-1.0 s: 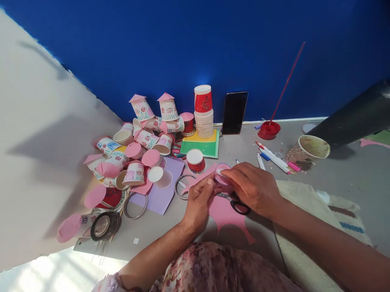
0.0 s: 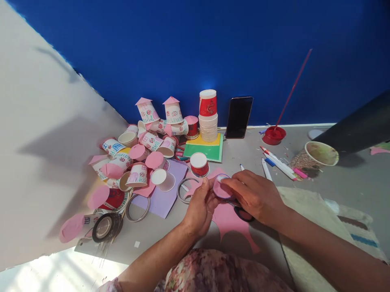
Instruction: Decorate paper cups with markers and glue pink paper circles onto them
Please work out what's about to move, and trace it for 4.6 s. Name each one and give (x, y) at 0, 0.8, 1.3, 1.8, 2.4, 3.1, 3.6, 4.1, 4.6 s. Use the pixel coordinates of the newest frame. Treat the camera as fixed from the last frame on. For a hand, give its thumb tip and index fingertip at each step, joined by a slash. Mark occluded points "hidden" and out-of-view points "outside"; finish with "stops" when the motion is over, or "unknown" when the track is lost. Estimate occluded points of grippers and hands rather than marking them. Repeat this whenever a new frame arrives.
white and blue glue tube: (226, 175) (226, 174) (220, 182) (239, 174) (238, 169) (224, 184) (225, 183) (244, 158) (240, 158)
left hand: (209, 176)/(226, 177) (204, 174)/(219, 175) (218, 193)/(221, 174) (217, 188)/(224, 177) (209, 177)/(219, 176) (219, 181)/(221, 187) (222, 183)/(224, 184) (214, 183)/(219, 179) (207, 178)/(201, 172)
right hand: (231, 185)/(223, 183) (235, 182)/(225, 180) (227, 187)/(221, 185) (244, 163)/(234, 170) (237, 170)/(231, 166) (226, 187)/(223, 181) (227, 186)/(224, 181) (244, 161)/(237, 159) (238, 163)/(234, 161)

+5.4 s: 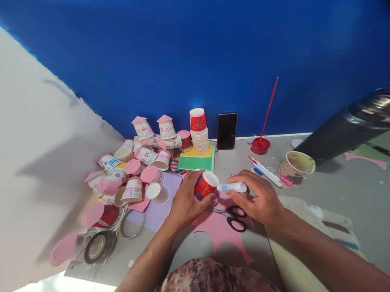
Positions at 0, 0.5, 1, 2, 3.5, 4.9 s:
white and blue glue tube: (232, 187) (233, 190) (240, 180) (241, 181) (245, 183) (243, 190)
red paper cup: (206, 186) (213, 196) (213, 199) (218, 199) (215, 198) (208, 198)
left hand: (211, 193)/(208, 173) (217, 205)/(217, 182) (213, 207)/(216, 183) (215, 204)/(220, 186) (218, 206)/(214, 183) (216, 206)/(211, 186)
right hand: (228, 188)/(228, 187) (229, 190)/(228, 187) (238, 177)/(238, 180) (239, 180)/(239, 182) (241, 179)/(243, 184) (237, 189)/(236, 186)

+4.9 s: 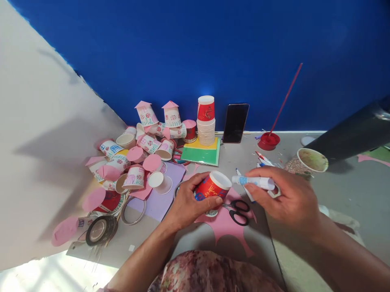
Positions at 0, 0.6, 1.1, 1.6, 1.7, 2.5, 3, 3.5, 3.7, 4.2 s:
pink paper cone: hidden (212, 189) (213, 191) (227, 171) (228, 171) (209, 164) (210, 166) (210, 167) (209, 166) (206, 163)
white and blue glue tube: (253, 182) (254, 157) (227, 196) (255, 168) (254, 165) (226, 153) (234, 154) (227, 163) (227, 163) (225, 155)
red paper cup: (213, 189) (199, 167) (200, 170) (205, 172) (206, 172) (208, 177) (211, 178) (209, 178) (209, 179) (210, 174)
left hand: (222, 198)/(216, 177) (206, 173)/(195, 160) (208, 175)/(196, 162) (212, 180)/(203, 162) (210, 181)/(203, 160) (201, 168)/(200, 157) (206, 171)/(206, 158) (208, 176)/(207, 161) (211, 177)/(204, 157) (213, 177)/(197, 152)
right hand: (246, 181)/(245, 178) (249, 165)/(245, 159) (229, 195)/(222, 194) (239, 173)/(242, 177) (240, 170)/(245, 174) (214, 162)/(223, 162) (217, 160)/(215, 154) (212, 171)/(209, 162) (214, 169)/(210, 161) (225, 159)/(226, 159)

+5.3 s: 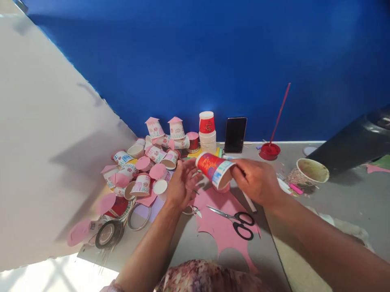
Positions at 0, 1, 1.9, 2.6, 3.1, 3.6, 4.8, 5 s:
pink paper cone: (223, 186) (221, 188) (207, 176) (208, 177) (209, 176) (209, 176) (206, 168) (206, 168)
red paper cup: (214, 170) (242, 162) (224, 180) (223, 183) (222, 184) (222, 184) (216, 183) (215, 184)
left hand: (183, 160)/(196, 162) (216, 182)/(218, 184) (209, 173)/(204, 173) (202, 159)/(220, 168) (201, 159)/(220, 168) (201, 158)/(220, 168) (190, 158)/(211, 159) (190, 157)/(213, 159)
right hand: (234, 166)/(229, 170) (254, 155)/(261, 165) (236, 169)/(241, 177) (232, 172)/(237, 179) (232, 173)/(236, 179) (232, 173)/(237, 179) (229, 172)/(225, 176) (228, 174)/(223, 175)

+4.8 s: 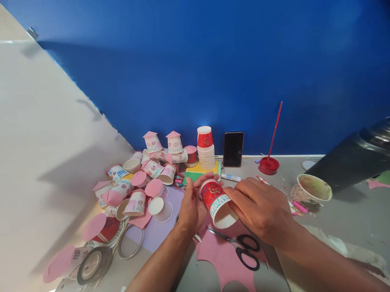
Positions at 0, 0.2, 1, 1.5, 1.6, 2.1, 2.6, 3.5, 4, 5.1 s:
pink paper cone: (207, 187) (206, 187) (208, 185) (206, 182) (208, 176) (202, 177) (205, 180) (208, 186) (214, 188) (217, 195)
red paper cup: (218, 203) (216, 203) (219, 201) (225, 180) (229, 174) (220, 178) (225, 181) (227, 185) (234, 187) (214, 206)
left hand: (190, 174)/(212, 174) (190, 173)/(213, 175) (193, 176)/(215, 175) (188, 174)/(207, 169) (189, 174)/(208, 169) (191, 174)/(202, 166) (206, 189)/(203, 165) (211, 192)/(207, 169) (232, 208)/(214, 172) (213, 210)/(209, 186)
right hand: (231, 191)/(227, 194) (230, 193)/(224, 193) (233, 187)/(229, 192) (231, 177)/(235, 185) (231, 178)/(239, 184) (225, 184)/(229, 183) (225, 192)/(229, 189) (224, 196)/(228, 193) (220, 197)/(230, 199) (214, 197)/(212, 181)

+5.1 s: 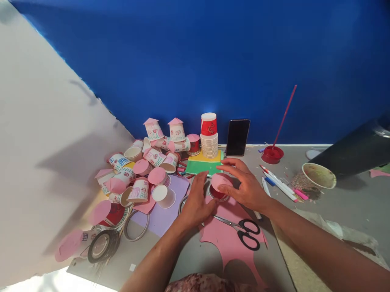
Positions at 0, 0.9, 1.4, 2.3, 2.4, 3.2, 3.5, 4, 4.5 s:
left hand: (215, 197)/(212, 174) (214, 178)/(217, 174) (215, 175)/(213, 179) (215, 179)/(218, 174) (216, 180)/(218, 173) (219, 185)/(217, 171) (217, 185)/(218, 175) (224, 197)/(212, 168) (221, 195)/(207, 167)
right hand: (218, 185)/(215, 169) (226, 185)/(223, 175) (226, 186)/(222, 177) (226, 186)/(223, 177) (226, 186)/(223, 178) (230, 182)/(227, 177) (228, 183)/(228, 182) (231, 181)/(227, 176) (226, 185)/(221, 177)

